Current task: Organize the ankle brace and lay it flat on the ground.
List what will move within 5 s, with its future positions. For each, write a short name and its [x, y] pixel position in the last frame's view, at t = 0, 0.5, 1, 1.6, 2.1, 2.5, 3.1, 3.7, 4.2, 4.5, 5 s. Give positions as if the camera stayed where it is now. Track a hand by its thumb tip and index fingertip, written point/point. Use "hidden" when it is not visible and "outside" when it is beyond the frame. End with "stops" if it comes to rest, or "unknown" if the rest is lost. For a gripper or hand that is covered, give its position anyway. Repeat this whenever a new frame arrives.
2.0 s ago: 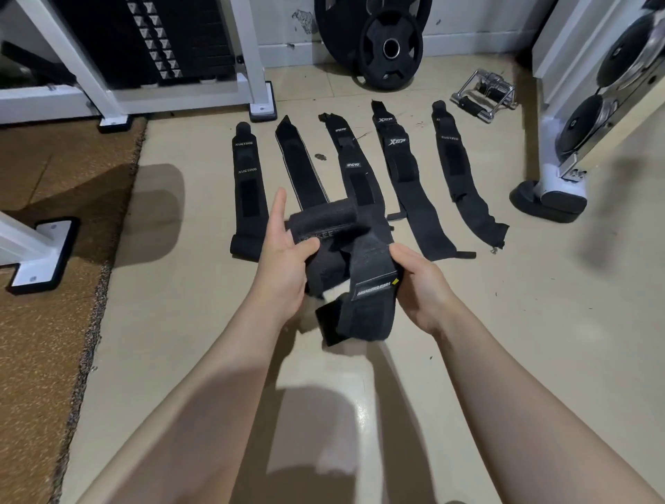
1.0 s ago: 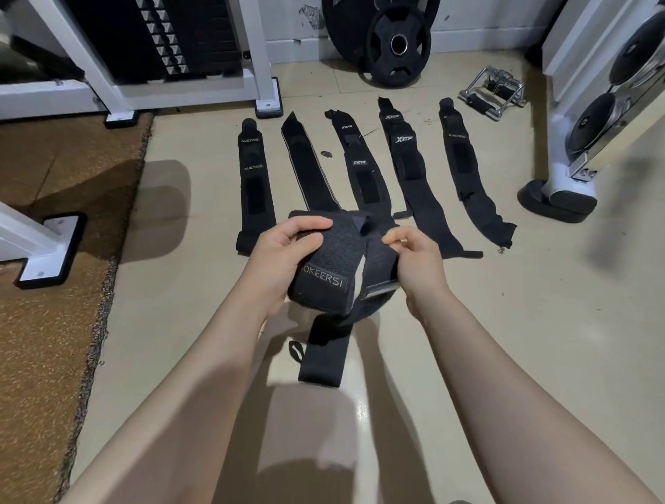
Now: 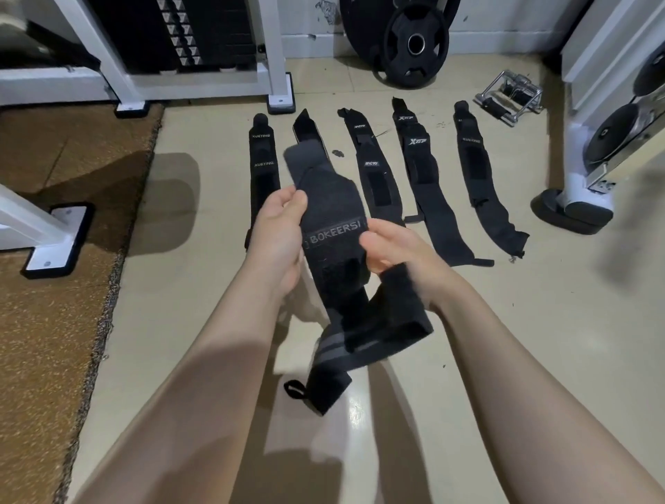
black BOKEERSI wrap: [335, 249] [372, 197] [364, 45] [326, 132] [387, 5] [385, 26] [353, 59] [390, 15] [381, 61] [376, 43] hidden
black wrap with yellow diamond logo: [400, 307] [392, 253] [407, 162] [467, 177] [390, 155] [405, 183] [411, 171] [404, 185] [402, 198] [397, 190] [365, 240]
left hand: [301, 193]/[305, 187] [350, 187]/[368, 177] [326, 16]/[338, 7] [266, 18]/[286, 5] [342, 17]/[351, 0] [340, 22]/[354, 3] [325, 31]/[325, 17] [357, 20]/[381, 2] [397, 137]/[386, 39] [393, 156]/[406, 41] [390, 184]/[380, 136]
right hand: [360, 231]/[347, 235] [401, 165]/[386, 179] [420, 114]/[429, 102] [470, 106]/[467, 97] [426, 138]/[403, 116] [402, 133]/[401, 139] [421, 106]/[435, 103] [404, 92]/[444, 109] [406, 92]/[386, 72] [410, 82]/[397, 62] [384, 123]/[372, 124]

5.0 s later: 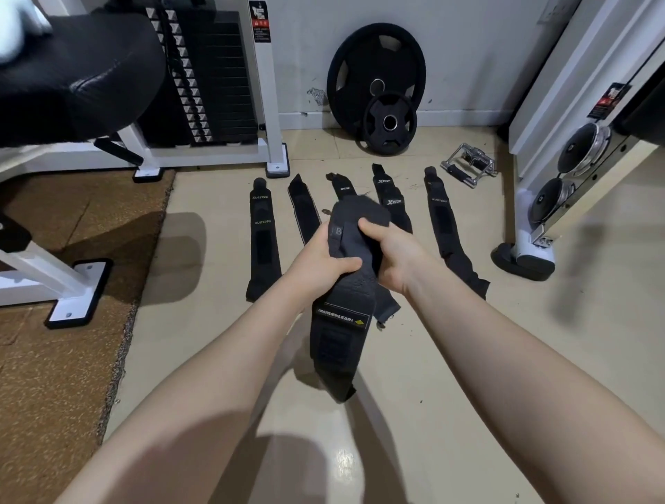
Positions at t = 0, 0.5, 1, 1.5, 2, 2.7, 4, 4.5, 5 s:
black wrap with yellow diamond logo: [345, 301] [290, 312] [225, 311] [222, 284] [236, 253] [217, 256] stops
left hand: [361, 263]/[354, 229] [285, 257]/[288, 280] [214, 251]/[246, 268] [223, 268]/[230, 241] [231, 226]/[229, 205] [231, 261]/[224, 257] [255, 307]/[248, 318] [251, 323]/[256, 306] [255, 278]/[267, 277]
right hand: [355, 222]/[348, 220] [286, 260]/[284, 246] [247, 249]/[246, 241] [247, 245]/[256, 214] [253, 216]/[247, 192] [271, 245]/[257, 240] [279, 303]/[281, 294] [263, 323]/[258, 311] [297, 273]/[290, 272]

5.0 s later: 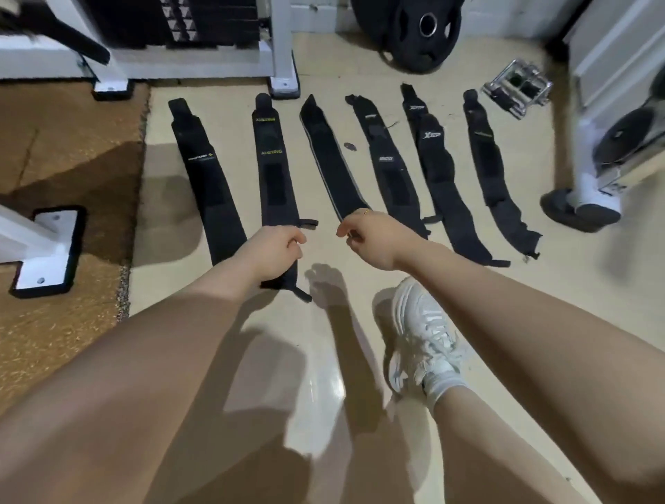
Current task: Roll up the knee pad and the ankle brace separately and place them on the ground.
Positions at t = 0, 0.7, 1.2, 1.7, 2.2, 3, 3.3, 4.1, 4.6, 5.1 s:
black XUEYING wrap pair: [492, 175] [492, 175] [492, 175] [492, 175] [491, 184] [511, 188] [515, 188] [503, 187] stops
left hand: [293, 241]/[305, 238] [504, 223]/[495, 203] [605, 178]/[585, 160] [554, 202]/[549, 207] [528, 236]/[516, 233] [533, 262]/[535, 264] [544, 252]/[550, 256] [522, 258]/[521, 243] [527, 231]/[520, 231] [541, 237]/[531, 241]
right hand: [351, 235]/[338, 232] [575, 231]/[561, 206] outside/[637, 131] [636, 196]/[610, 193] [540, 234]/[529, 233] [567, 253]/[563, 250] [568, 254]/[554, 250] [547, 228]/[549, 230] [546, 242]/[536, 237] [539, 238]/[536, 235]

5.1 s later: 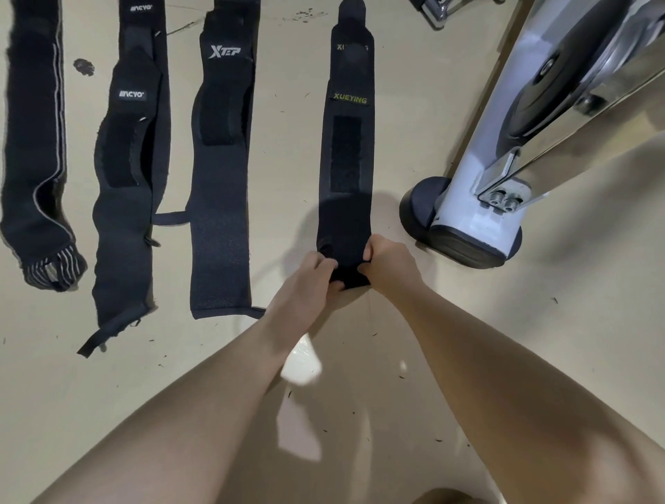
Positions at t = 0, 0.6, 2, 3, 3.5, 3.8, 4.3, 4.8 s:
black XUEYING wrap pair: [346, 161] [347, 166] [351, 190] [347, 186] [358, 197] [332, 225] [332, 250] [338, 243]
left hand: [343, 271]/[339, 272] [328, 263]/[331, 252] [332, 277]/[325, 280] [323, 242]/[281, 186] [287, 178]/[355, 201] [285, 228]/[311, 264] [320, 290]/[303, 300] [336, 283]/[327, 281]
right hand: [367, 265]/[368, 257] [359, 267]/[358, 264] [353, 268]/[361, 271] [340, 269]/[341, 247] [399, 198]/[375, 186] [325, 333]/[317, 323] [353, 274]/[349, 263] [318, 216]/[358, 196]

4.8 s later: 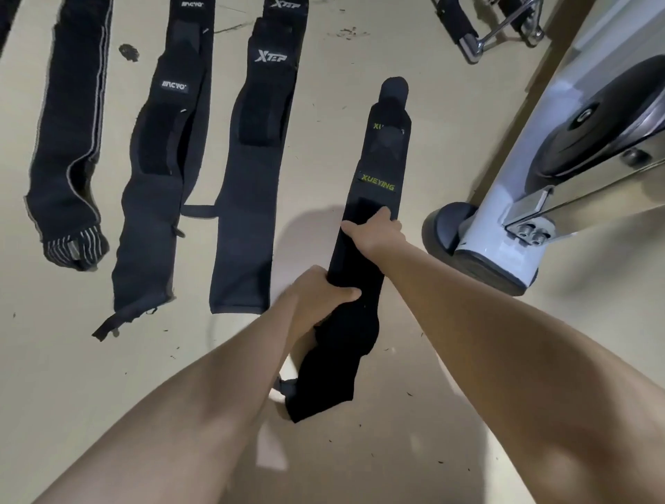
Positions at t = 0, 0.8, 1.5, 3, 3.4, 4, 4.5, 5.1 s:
black XUEYING wrap pair: [361, 255] [355, 217] [369, 211] [371, 199] [368, 220] [368, 236] [378, 254] [379, 253]
left hand: [357, 293]/[347, 290] [375, 284]/[366, 222] [374, 294]/[355, 273] [349, 223]/[372, 157] [344, 221]/[369, 156] [324, 287]/[323, 298] [360, 361]/[348, 349] [359, 386]/[370, 379]
right hand: [344, 226]/[383, 211] [364, 201]/[360, 197] [394, 210]/[386, 199] [394, 67]/[399, 74] [395, 95]/[411, 71] [348, 320]/[362, 303] [354, 363]/[359, 365] [390, 376]/[403, 394]

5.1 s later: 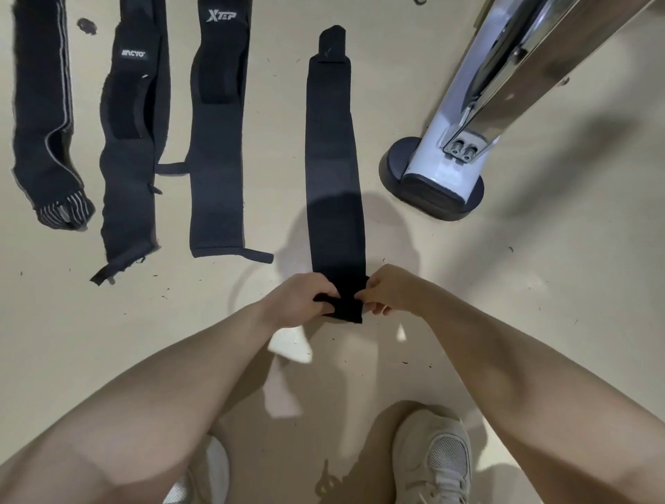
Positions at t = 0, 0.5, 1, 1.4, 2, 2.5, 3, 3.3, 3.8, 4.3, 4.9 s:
black XUEYING wrap pair: [336, 187] [334, 183] [335, 179] [335, 187] [333, 187] [333, 182] [333, 177] [333, 173] [332, 163] [328, 148] [325, 136]
left hand: [328, 305]/[338, 300] [335, 289]/[332, 286] [330, 284]/[332, 280] [321, 313]/[331, 297] [328, 299]/[340, 283] [331, 278]/[333, 272] [325, 273]/[330, 262] [318, 264]/[317, 260] [319, 252]/[329, 238] [325, 215]/[321, 207] [310, 186]/[304, 170]
right hand: [355, 294]/[366, 306] [347, 309]/[345, 289] [355, 281]/[362, 282] [361, 275]/[346, 260] [335, 288]/[339, 278] [341, 285]/[340, 278] [339, 270]/[340, 272] [346, 271]/[344, 259] [343, 242]/[347, 245] [350, 228]/[336, 214] [350, 221]/[345, 193]

